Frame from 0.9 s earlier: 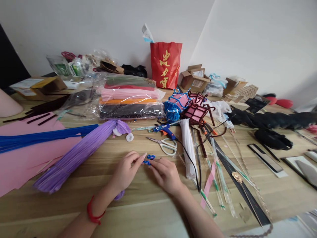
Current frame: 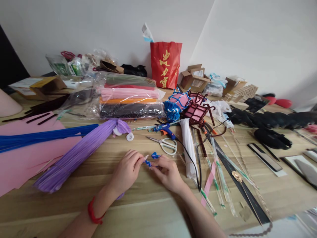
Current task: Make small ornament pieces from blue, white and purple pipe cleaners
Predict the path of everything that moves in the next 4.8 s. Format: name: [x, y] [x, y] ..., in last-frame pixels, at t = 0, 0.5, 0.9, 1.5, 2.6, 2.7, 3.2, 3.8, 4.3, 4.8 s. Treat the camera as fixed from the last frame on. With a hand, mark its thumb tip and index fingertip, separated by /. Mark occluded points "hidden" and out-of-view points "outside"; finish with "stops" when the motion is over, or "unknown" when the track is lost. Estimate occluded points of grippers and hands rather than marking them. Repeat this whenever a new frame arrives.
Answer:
twisted blue and purple pipe cleaner strand: [151, 159] [150, 162] [148, 168] [149, 160] [149, 159] [149, 159] [149, 160] [143, 163] [142, 156] [142, 147]
left hand: [144, 159]/[143, 165] [145, 161]/[147, 159] [143, 158]/[142, 166] [145, 155]/[142, 168] [146, 154]/[142, 164] [145, 154]/[142, 163] [135, 150]/[132, 162] [126, 149]/[126, 158] [116, 142]/[119, 150] [114, 140]/[115, 151]
right hand: [151, 168]/[151, 170] [153, 165]/[151, 166] [152, 167]/[152, 169] [153, 166]/[148, 164] [152, 166]/[149, 162] [151, 167]/[149, 160] [152, 164]/[153, 163] [149, 180]/[152, 176] [155, 168]/[156, 162] [169, 150]/[167, 146]

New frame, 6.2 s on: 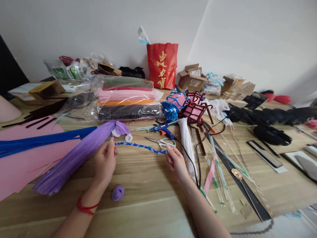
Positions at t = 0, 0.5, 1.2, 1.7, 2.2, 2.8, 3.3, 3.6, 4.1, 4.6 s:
twisted blue and purple pipe cleaner strand: [142, 146] [140, 147] [142, 146] [141, 146] [144, 145] [144, 145] [142, 142] [150, 148] [141, 157] [140, 158]
left hand: [114, 141]/[116, 151] [111, 142]/[114, 151] [112, 142]/[114, 151] [113, 142]/[115, 150] [116, 143]/[119, 150] [115, 142]/[117, 150] [115, 139]/[120, 145] [143, 153]/[146, 159] [142, 152]/[145, 153] [140, 156]/[144, 157]
right hand: [168, 146]/[171, 155] [167, 147]/[171, 156] [168, 147]/[169, 154] [167, 147]/[168, 154] [169, 145]/[171, 153] [171, 145]/[170, 147] [162, 157]/[164, 155] [154, 166]/[156, 162] [150, 167]/[149, 161] [148, 167]/[147, 167]

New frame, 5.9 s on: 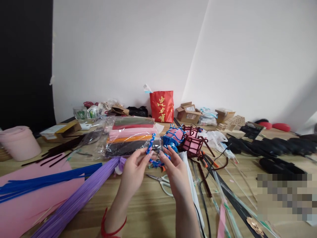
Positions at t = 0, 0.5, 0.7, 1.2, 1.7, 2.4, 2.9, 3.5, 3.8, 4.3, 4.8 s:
twisted blue and purple pipe cleaner strand: [151, 153] [152, 155] [157, 156] [159, 157] [155, 160] [152, 159] [160, 153] [158, 159] [157, 161] [159, 165] [154, 159]
left hand: [152, 154]/[152, 150] [147, 155]/[148, 150] [148, 156]/[152, 156] [155, 164]/[156, 157] [153, 157]/[156, 154] [146, 155]/[150, 154] [153, 160]/[157, 157] [155, 165]/[157, 165] [154, 168]/[157, 166] [153, 172]/[152, 174] [147, 161]/[149, 162]
right hand: [163, 154]/[167, 145] [161, 160]/[161, 152] [162, 157]/[163, 151] [162, 156]/[164, 152] [157, 159]/[160, 156] [151, 165]/[151, 155] [158, 157]/[161, 154] [158, 161]/[156, 157] [159, 163]/[155, 160] [160, 169]/[153, 165] [155, 164]/[153, 159]

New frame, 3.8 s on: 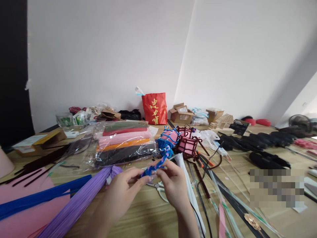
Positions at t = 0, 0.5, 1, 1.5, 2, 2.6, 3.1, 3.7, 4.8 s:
twisted blue and purple pipe cleaner strand: [154, 168] [156, 172] [150, 166] [146, 166] [150, 164] [148, 168] [150, 170] [148, 172] [141, 168]
left hand: [150, 177]/[153, 173] [150, 181]/[149, 183] [142, 169]/[145, 169] [140, 164]/[141, 152] [144, 172]/[150, 156] [148, 168]/[148, 160] [147, 169]/[149, 156] [146, 168]/[149, 166] [140, 162]/[141, 166]
right hand: [155, 170]/[151, 168] [157, 177]/[149, 174] [151, 172]/[148, 167] [151, 168]/[152, 174] [153, 168]/[150, 173] [151, 174]/[154, 160] [154, 172]/[148, 161] [148, 172]/[156, 173] [147, 175]/[152, 165]

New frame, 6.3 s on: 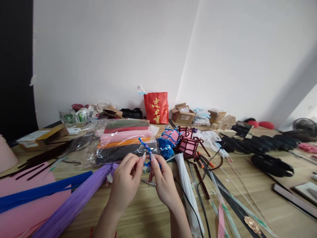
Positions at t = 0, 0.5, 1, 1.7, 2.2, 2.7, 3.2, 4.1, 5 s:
twisted blue and purple pipe cleaner strand: [148, 153] [140, 160] [144, 161] [141, 156] [147, 168] [147, 169] [151, 171] [148, 171] [148, 171]
left hand: [144, 161]/[144, 169] [133, 159]/[134, 169] [150, 168]/[147, 157] [145, 158]/[146, 155] [150, 166]/[156, 160] [150, 162]/[153, 160] [150, 172]/[157, 165] [144, 156]/[150, 157] [148, 160]/[148, 154]
right hand: [153, 160]/[147, 160] [147, 167]/[142, 174] [152, 163]/[145, 176] unknown

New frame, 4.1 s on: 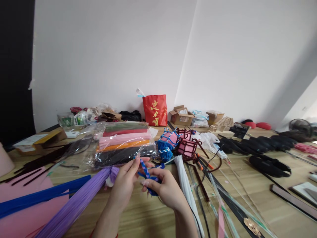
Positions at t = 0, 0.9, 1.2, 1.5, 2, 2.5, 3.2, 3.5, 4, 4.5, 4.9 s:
twisted blue and purple pipe cleaner strand: [148, 175] [147, 174] [145, 175] [148, 172] [144, 168] [145, 169] [146, 175] [147, 175] [142, 167] [143, 172] [144, 177]
left hand: [144, 159]/[149, 160] [148, 163]/[147, 157] [144, 162]/[146, 159] [146, 164]/[148, 161] [144, 161]/[146, 163] [146, 167]/[147, 167] [146, 172]/[151, 173] [148, 172]/[149, 175] [144, 162]/[141, 164] [138, 170]/[139, 166] [143, 172]/[144, 168]
right hand: [142, 182]/[141, 180] [143, 183]/[150, 180] [142, 184]/[149, 181] [143, 179]/[151, 177] [145, 179]/[144, 170] [145, 178]/[144, 176] [152, 181]/[142, 180] [144, 189]/[146, 182] [145, 171]/[144, 171] [142, 175]/[140, 182] [147, 178]/[144, 193]

